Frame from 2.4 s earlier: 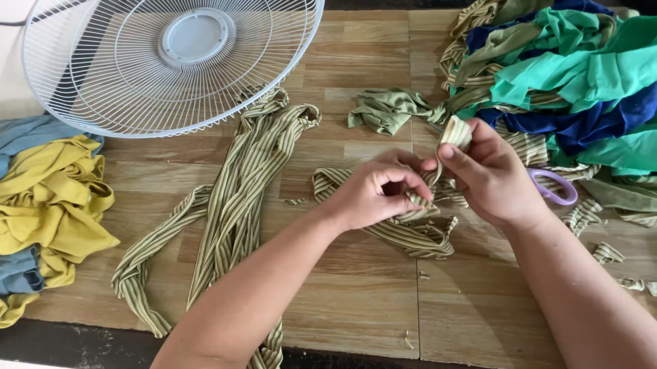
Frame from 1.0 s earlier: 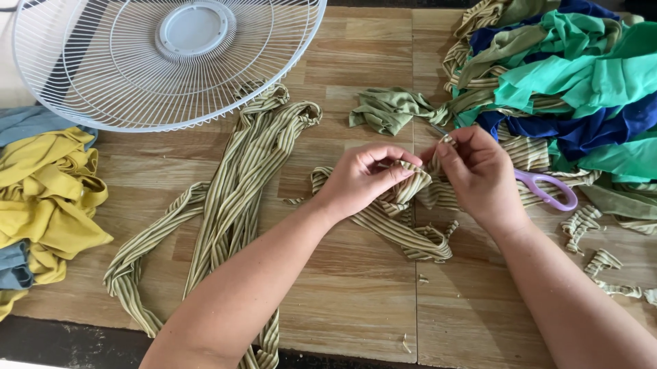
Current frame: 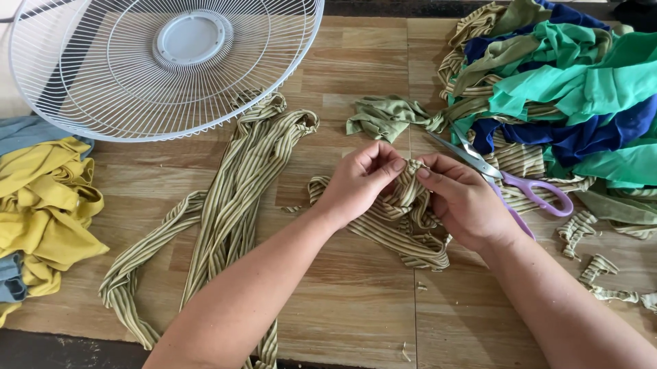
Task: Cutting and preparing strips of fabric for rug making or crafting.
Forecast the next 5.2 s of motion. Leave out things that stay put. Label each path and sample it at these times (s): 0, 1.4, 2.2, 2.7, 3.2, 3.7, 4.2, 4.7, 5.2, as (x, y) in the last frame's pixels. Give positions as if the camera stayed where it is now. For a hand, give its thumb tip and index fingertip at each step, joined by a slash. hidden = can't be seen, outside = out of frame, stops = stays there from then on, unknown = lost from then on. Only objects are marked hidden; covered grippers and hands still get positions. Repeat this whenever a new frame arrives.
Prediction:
narrow olive striped fabric strip: (408, 197) (404, 202) (389, 203) (390, 145) (404, 141) (399, 166) (421, 150) (398, 187) (399, 193)
left hand: (403, 165)/(403, 166) (415, 177)/(414, 175) (387, 145)/(388, 158) (378, 142)/(378, 151) (370, 141)/(367, 147) (395, 162)/(391, 156) (387, 165)/(387, 177) (394, 180)/(398, 162) (357, 165)/(354, 163)
right hand: (423, 172)/(411, 167) (421, 169)/(429, 151) (523, 130)/(531, 126) (538, 119)/(538, 118) (554, 110)/(528, 145) (414, 170)/(408, 186) (504, 116)/(493, 124) (399, 182)/(404, 196) (468, 195)/(469, 201)

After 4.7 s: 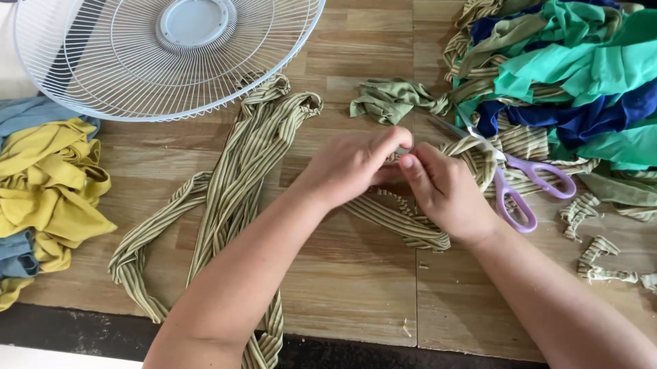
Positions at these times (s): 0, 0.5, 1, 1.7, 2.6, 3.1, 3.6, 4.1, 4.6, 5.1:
purple-handled scissors: (499, 160) (499, 160) (499, 160) (499, 160) (499, 160) (499, 160) (499, 160) (483, 164) (429, 170) (426, 200)
narrow olive striped fabric strip: (402, 164) (404, 169) (442, 155) (365, 141) (303, 118) (291, 128) (302, 116) (278, 159) stops
wide olive striped fabric strip: (526, 146) (526, 146) (526, 146) (526, 146) (526, 146) (526, 146) (526, 146) (526, 146) (526, 146) (536, 160)
left hand: (399, 161)/(402, 141) (362, 146)/(359, 143) (427, 169)/(417, 182) (303, 32)/outside (317, 137)/(308, 130) (269, 141)/(291, 121) (316, 146)/(302, 111) (372, 162)/(387, 149) (388, 165)/(391, 136) (422, 181)/(406, 101)
right hand: (403, 161)/(408, 176) (472, 172)/(472, 177) (495, 110)/(492, 140) (376, 218)/(370, 206) (376, 206)/(384, 164) (467, 242)/(453, 223) (430, 304)/(412, 256) (490, 168)/(492, 164) (409, 171)/(418, 148) (439, 158)/(439, 147)

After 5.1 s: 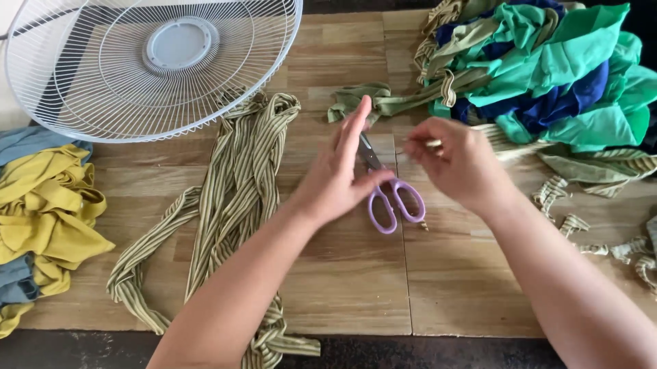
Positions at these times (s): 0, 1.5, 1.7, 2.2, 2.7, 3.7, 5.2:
wide olive striped fabric strip: (493, 141) (322, 128) (340, 124) (381, 134) (417, 153) (380, 136) (441, 123)
left hand: (396, 170)/(371, 96) (301, 110)/(311, 108) (330, 105)/(340, 110) (339, 112)/(313, 87) (336, 128)/(316, 113) (334, 148)/(333, 151) (387, 181)/(393, 192)
right hand: (410, 148)/(409, 138) (465, 101)/(472, 75) (373, 155)/(372, 137) (420, 118)/(413, 111) (513, 66)/(540, 45) (464, 87)/(472, 83) (513, 51)/(522, 46)

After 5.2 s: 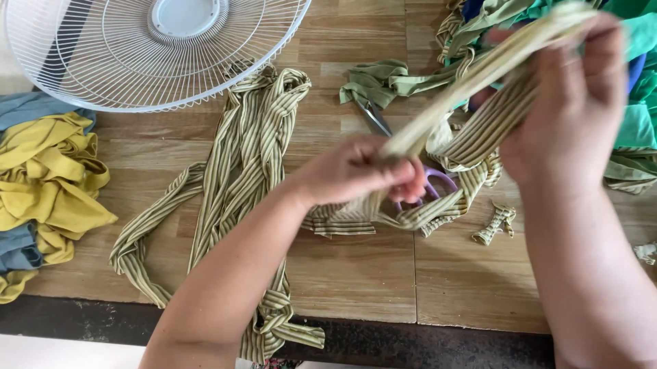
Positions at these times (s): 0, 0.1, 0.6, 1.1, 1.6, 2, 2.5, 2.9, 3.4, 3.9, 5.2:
purple-handled scissors: (419, 176) (419, 176) (419, 176) (419, 176) (419, 176) (419, 176) (419, 176) (419, 176) (419, 176) (419, 176) (457, 110)
wide olive striped fabric strip: (472, 113) (482, 113) (457, 126) (395, 135) (411, 124) (382, 147) (375, 123) (373, 123) (362, 119) (374, 153) (332, 189)
left hand: (404, 174)/(410, 186) (374, 134)/(385, 145) (253, 60)/(263, 27) (361, 150)/(385, 157) (345, 93)/(370, 143) (340, 98)/(344, 82) (384, 132)/(369, 62) (365, 112)/(346, 103) (366, 112)/(362, 96) (317, 85)/(327, 79) (353, 117)/(350, 85)
right hand: (560, 31)/(570, 25) (595, 22)/(605, 16) (603, 33)/(621, 22) (402, 161)/(395, 76) (429, 114)/(406, 107) (403, 152)/(386, 163) (383, 149)/(403, 101) (397, 130)/(396, 116) (417, 152)/(398, 105) (451, 183)/(440, 164) (532, 122)/(438, 157)

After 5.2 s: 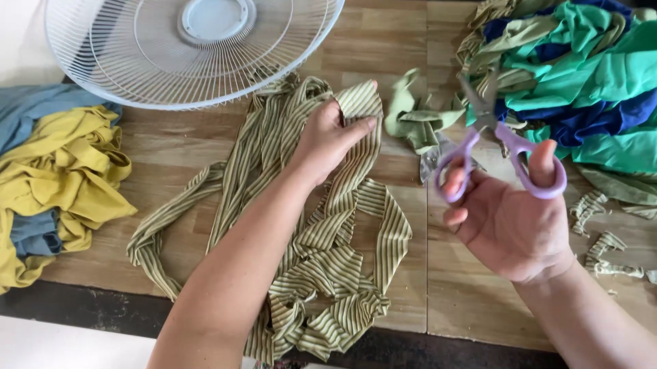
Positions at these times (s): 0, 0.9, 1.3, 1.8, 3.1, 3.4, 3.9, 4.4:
purple-handled scissors: (487, 125) (413, 174) (411, 174) (413, 172) (413, 175) (418, 176) (480, 136) (479, 147)
wide olive striped fabric strip: (349, 195) (351, 196) (352, 194) (351, 197) (353, 188) (354, 193) (372, 179) (401, 194)
left hand: (374, 126)/(374, 95) (389, 121)/(376, 104) (391, 119)/(375, 96) (382, 124)/(371, 69) (373, 106)/(371, 91) (381, 114)/(374, 105) (369, 102)/(391, 82) (404, 120)/(441, 133)
right hand: (557, 140)/(459, 170) (399, 229)/(417, 198) (399, 226)/(422, 201) (406, 214)/(432, 206) (402, 211)/(424, 213) (405, 214)/(414, 210) (446, 183)/(449, 169) (428, 203)/(443, 182)

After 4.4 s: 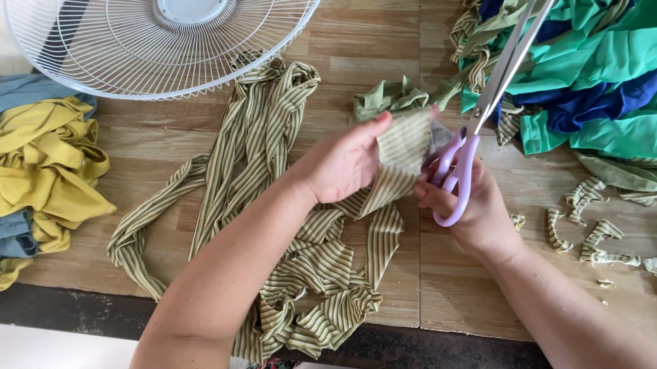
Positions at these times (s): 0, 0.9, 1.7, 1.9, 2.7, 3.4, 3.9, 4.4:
purple-handled scissors: (470, 133) (445, 143) (552, 117) (553, 111) (387, 183) (400, 178) (407, 176) (399, 184)
wide olive striped fabric strip: (390, 184) (381, 165) (438, 185) (433, 164) (347, 151) (366, 150) (376, 148) (365, 153)
left hand: (391, 106)/(431, 119) (388, 104)/(388, 117) (444, 208)/(451, 135) (430, 180)/(435, 181) (361, 104)/(359, 71) (380, 119)/(375, 78) (391, 135)/(388, 89) (383, 113)/(378, 91)
right hand: (419, 193)/(433, 171) (402, 199)/(417, 177) (478, 152)/(486, 147) (472, 158)/(480, 132) (400, 233)/(374, 235) (395, 219)/(387, 225) (405, 214)/(386, 216) (393, 226)/(391, 232)

